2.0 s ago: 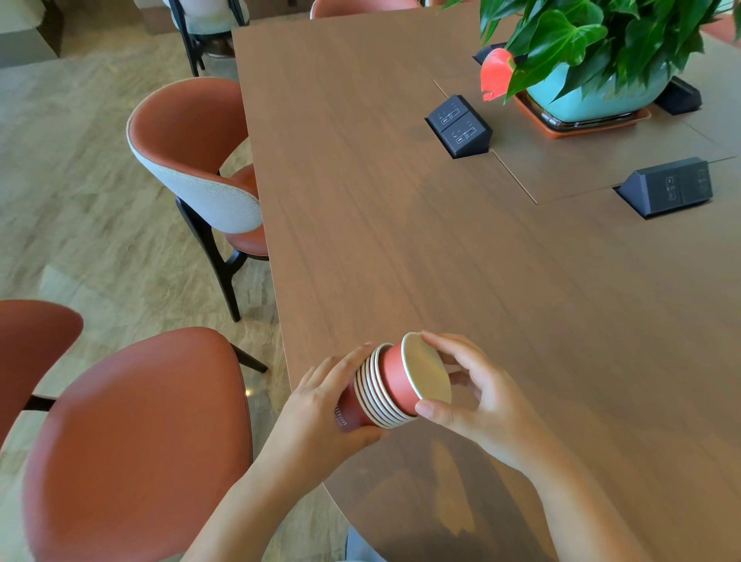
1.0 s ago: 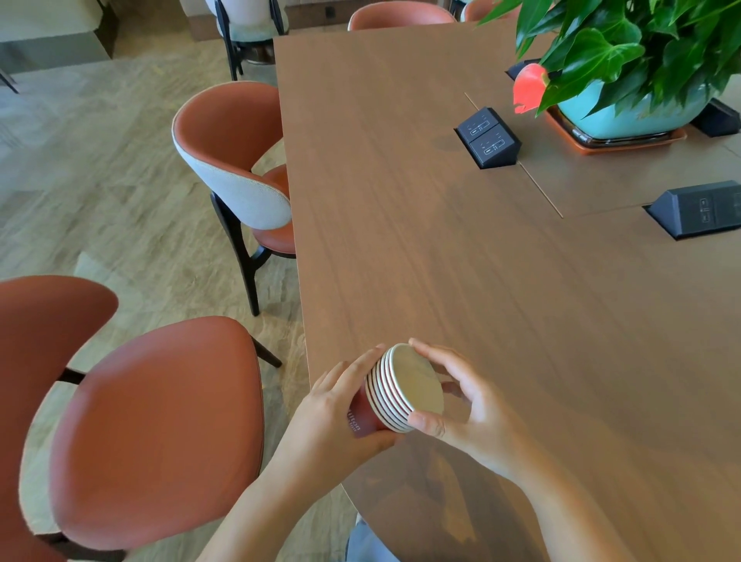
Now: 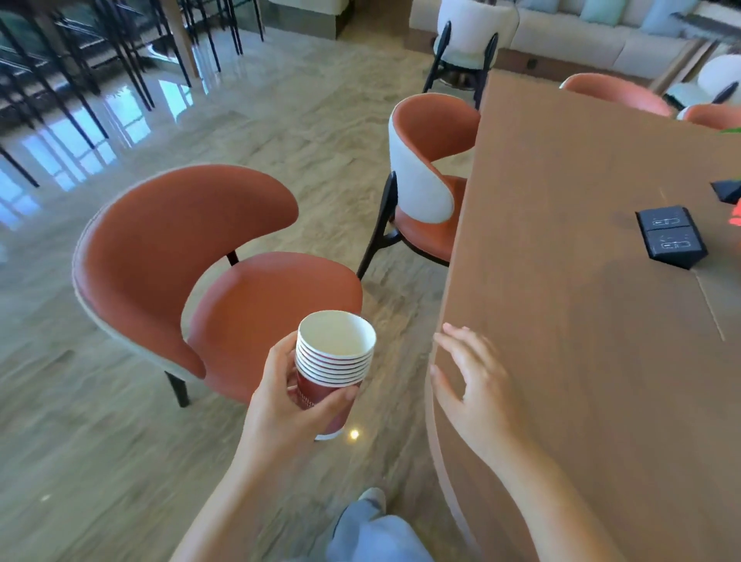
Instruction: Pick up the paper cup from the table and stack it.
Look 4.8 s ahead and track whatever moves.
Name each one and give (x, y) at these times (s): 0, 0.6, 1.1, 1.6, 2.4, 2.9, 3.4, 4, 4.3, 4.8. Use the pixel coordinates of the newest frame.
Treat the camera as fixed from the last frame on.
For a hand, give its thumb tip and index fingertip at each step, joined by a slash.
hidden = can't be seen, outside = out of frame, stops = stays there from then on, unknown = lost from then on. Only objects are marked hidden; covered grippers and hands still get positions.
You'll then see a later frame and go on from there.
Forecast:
stack of red paper cups: (331, 378) outside outside hidden hidden hidden hidden hidden hidden hidden
red paper cup: (337, 336) outside outside hidden hidden hidden hidden hidden hidden hidden
left hand: (365, 401)/(317, 332) outside outside unknown
right hand: (433, 365)/(436, 338) (141, 474)/(128, 429) outside outside unknown

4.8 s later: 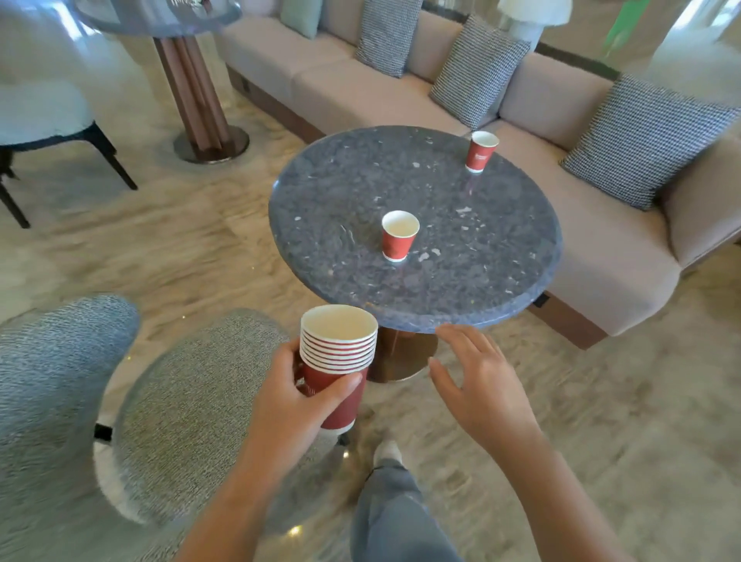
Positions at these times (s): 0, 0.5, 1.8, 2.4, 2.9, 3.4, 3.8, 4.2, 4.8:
stack of red paper cups: (336, 371) (386, 219) (327, 200) (356, 208) (391, 222) (393, 218) (385, 219) (384, 222) (406, 225)
red paper cup: (339, 324) (384, 188) (324, 176) (368, 195) (409, 215) hidden hidden hidden hidden
red paper cup: (398, 235) (398, 235) (395, 237) (420, 200) (439, 191) (426, 205) (411, 207) (409, 216) (414, 209)
left hand: (370, 382)/(325, 344) (415, 221)/(371, 203) (346, 198)/(313, 188) (373, 230)/(353, 189) (404, 243)/(383, 199) (408, 239)/(387, 191) (407, 238)/(381, 189) (407, 241)/(379, 192) (422, 234)/(399, 208)
right hand: (433, 363)/(437, 331) (433, 239)/(434, 219) (385, 238)/(402, 210) (419, 197)/(436, 172) (451, 186)/(455, 163) (432, 205)/(428, 180) (411, 210)/(405, 182) (409, 219)/(402, 193) (471, 242)/(481, 223)

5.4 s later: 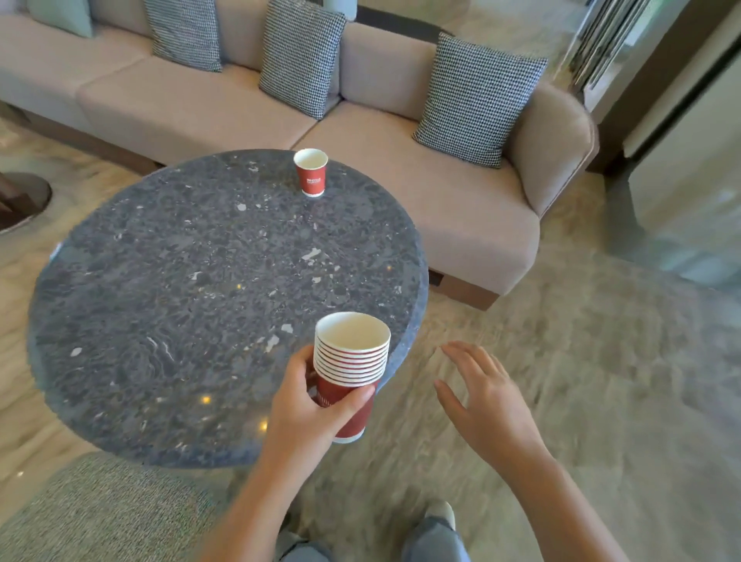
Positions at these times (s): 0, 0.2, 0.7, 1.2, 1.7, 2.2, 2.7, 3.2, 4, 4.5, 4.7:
stack of red paper cups: (348, 378) (445, 355) (494, 294) (409, 177) (353, 179) (336, 160) (312, 154) (304, 175) (316, 178) stops
red paper cup: (353, 334) (444, 313) (489, 262) (401, 151) (337, 160) (314, 143) (290, 140) (281, 163) (310, 165) (317, 162) hidden
red paper cup: (311, 172) (311, 172) (311, 172) (311, 172) (311, 172) (311, 172) (311, 172) (307, 173) (309, 126) (318, 116) (320, 121)
left hand: (375, 396)/(336, 351) (474, 370)/(425, 331) (526, 305)/(470, 278) (431, 177)/(390, 170) (370, 178)/(336, 175) (349, 157)/(315, 158) (326, 145)/(292, 158) (317, 168)/(281, 180) (337, 181)/(292, 174) stops
right hand: (437, 383)/(444, 346) (515, 361)/(516, 327) (553, 298)/(549, 273) (462, 179)/(458, 160) (396, 164)/(387, 151) (346, 140)/(329, 123) (319, 161)/(296, 140) (314, 177)/(290, 157) (318, 123)/(296, 100) (333, 107)/(303, 92) (334, 113)/(303, 99)

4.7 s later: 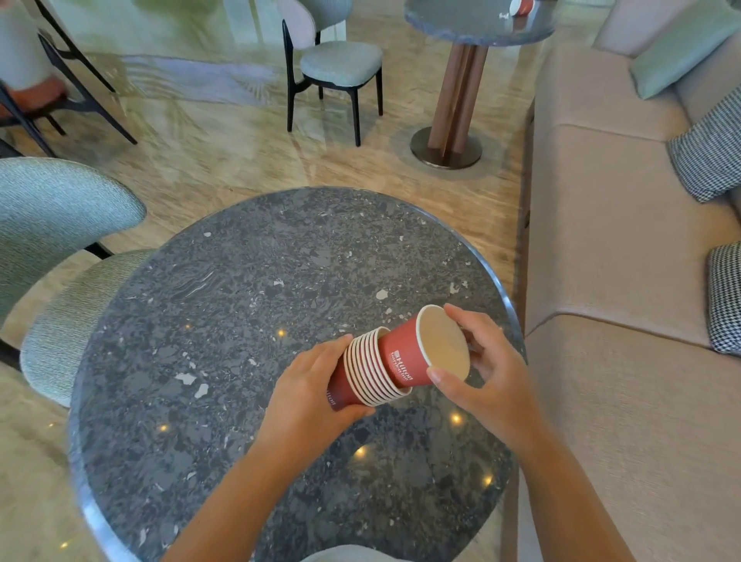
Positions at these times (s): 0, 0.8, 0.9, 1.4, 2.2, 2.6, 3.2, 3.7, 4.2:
stack of red paper cups: (364, 372) (370, 376) (369, 377) (314, 377) outside outside outside outside outside
red paper cup: (425, 348) (408, 360) (406, 361) (336, 346) outside outside outside outside outside
left hand: (374, 406)/(350, 330) (386, 414)/(363, 330) (384, 415)/(361, 330) (339, 416)/(300, 353) outside outside outside outside outside
right hand: (428, 368)/(442, 305) (397, 387)/(403, 327) (396, 386)/(401, 326) (356, 384)/(368, 321) (48, 429)/(53, 389) outside outside outside outside

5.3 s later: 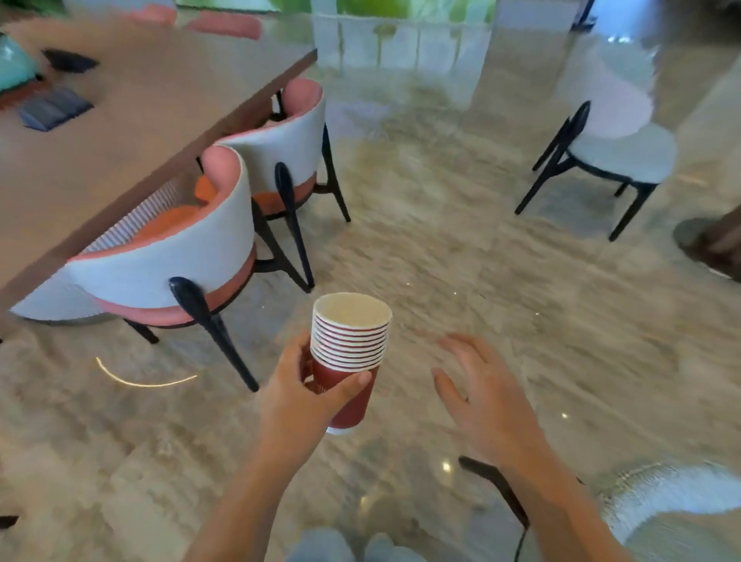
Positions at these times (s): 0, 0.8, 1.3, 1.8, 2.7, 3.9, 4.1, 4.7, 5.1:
stack of red paper cups: (346, 363) (453, 147) (599, 107) outside outside outside outside outside outside
red paper cup: (353, 312) (465, 123) (618, 87) outside outside outside outside outside outside
left hand: (366, 382)/(329, 331) (462, 149)/(450, 139) (610, 104)/(596, 102) outside/(740, 100) outside outside outside outside outside
right hand: (434, 367)/(437, 332) (501, 179)/(513, 167) (645, 147)/(660, 137) outside outside outside outside outside outside

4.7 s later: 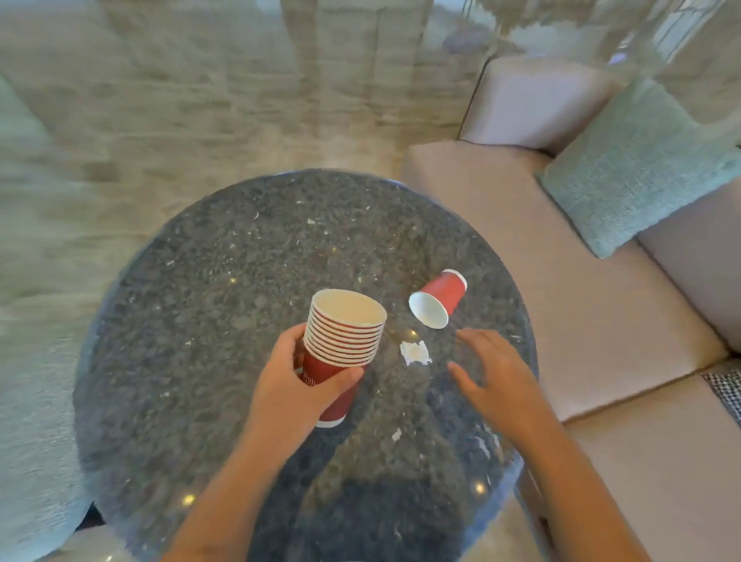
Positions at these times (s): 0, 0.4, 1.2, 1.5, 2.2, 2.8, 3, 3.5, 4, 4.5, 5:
stack of red paper cups: (339, 358) (367, 344) (361, 342) (365, 342) (407, 353) (436, 363) (433, 361) (432, 360) (440, 360) (431, 363) (376, 355)
red paper cup: (348, 309) (366, 301) (356, 303) (361, 303) (417, 323) hidden hidden hidden hidden hidden hidden
red paper cup: (438, 299) (438, 299) (431, 309) (430, 314) (468, 294) (470, 303) (467, 303) (453, 314) (452, 322) (441, 327) (383, 325)
left hand: (357, 375)/(320, 326) (388, 356)/(344, 321) (382, 351)/(338, 325) (385, 351)/(340, 323) (430, 379)/(400, 340) (461, 395)/(429, 337) (458, 392)/(429, 336) (463, 386)/(435, 331) (467, 390)/(440, 331) (454, 391)/(428, 338) (401, 382)/(369, 345)
right hand: (449, 367)/(453, 334) (459, 329)/(449, 292) (432, 325)/(411, 279) (424, 330)/(417, 279) (456, 306)/(492, 244) (471, 333)/(497, 261) (474, 335)/(490, 262) (464, 355)/(464, 284) (475, 341)/(451, 293) (458, 350)/(437, 305) (434, 343)/(432, 311)

